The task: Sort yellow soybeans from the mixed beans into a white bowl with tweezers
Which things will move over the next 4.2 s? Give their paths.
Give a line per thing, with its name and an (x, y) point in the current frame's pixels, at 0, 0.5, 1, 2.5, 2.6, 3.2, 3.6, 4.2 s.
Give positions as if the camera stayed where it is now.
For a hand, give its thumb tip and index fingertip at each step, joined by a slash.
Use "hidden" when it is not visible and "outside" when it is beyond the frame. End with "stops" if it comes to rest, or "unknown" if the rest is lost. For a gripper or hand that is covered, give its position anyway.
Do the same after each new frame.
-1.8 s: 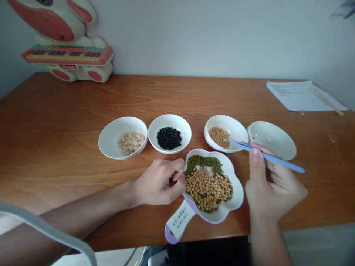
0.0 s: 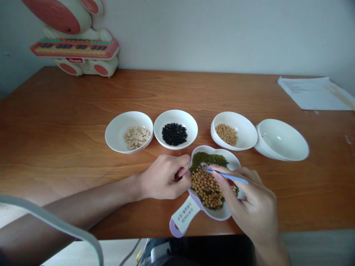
blue tweezers: (226, 175) (245, 174) hidden (251, 174) (247, 178) (236, 178) (236, 177) (236, 174)
right hand: (216, 177)/(212, 169) (232, 175)/(229, 163) unknown

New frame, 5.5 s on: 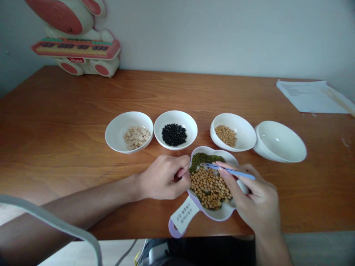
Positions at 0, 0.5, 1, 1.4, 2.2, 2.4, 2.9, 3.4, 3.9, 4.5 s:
blue tweezers: (230, 171) (231, 172) (253, 173) (274, 175) (262, 177) (268, 180) (270, 183) (274, 193) (263, 195) (258, 192)

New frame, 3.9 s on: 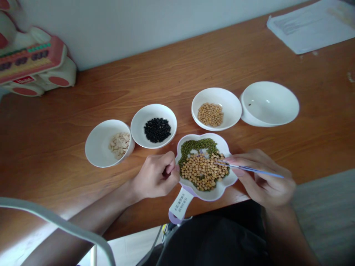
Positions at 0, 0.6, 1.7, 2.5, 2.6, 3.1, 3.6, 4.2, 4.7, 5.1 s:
blue tweezers: (250, 169) (245, 168) (244, 165) (257, 153) (258, 152) (238, 163) (236, 163) (246, 164) (247, 146) (235, 160)

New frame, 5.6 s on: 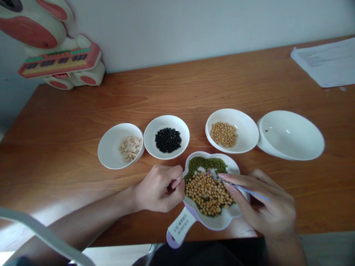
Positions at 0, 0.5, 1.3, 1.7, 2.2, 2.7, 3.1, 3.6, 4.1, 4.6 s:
blue tweezers: (242, 188) (241, 187) (240, 185) (241, 186) (240, 185) (240, 186) (305, 183) (251, 183) (241, 183) (242, 184)
right hand: (230, 184)/(223, 176) (230, 184)/(223, 176) (229, 182)/(222, 176) (230, 183)/(224, 177) (228, 182)/(221, 174) (227, 182)/(221, 173) (266, 172)/(278, 161) (236, 180)/(234, 173) (230, 181)/(223, 173) (230, 181)/(225, 174)

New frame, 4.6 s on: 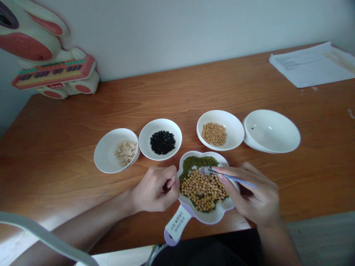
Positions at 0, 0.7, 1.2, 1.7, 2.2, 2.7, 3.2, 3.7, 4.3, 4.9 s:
blue tweezers: (232, 178) (271, 178) (234, 181) (228, 184) (226, 184) (276, 163) (234, 183) (231, 182) (231, 183) (244, 183)
right hand: (222, 177)/(215, 170) (243, 170)/(251, 160) (226, 181)/(220, 175) (220, 182)/(213, 176) (219, 181)/(212, 176) (252, 161)/(257, 150) (225, 180)/(220, 175) (223, 180)/(217, 174) (225, 181)/(219, 176) (231, 179)/(226, 173)

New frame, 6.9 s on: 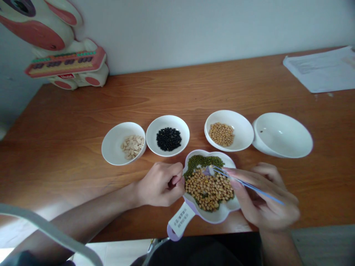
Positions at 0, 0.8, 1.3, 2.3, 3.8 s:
blue tweezers: (247, 185) (234, 186) (228, 183) hidden hidden
right hand: (231, 177)/(228, 170) (223, 180)/(217, 176) (220, 179)/(213, 175) unknown

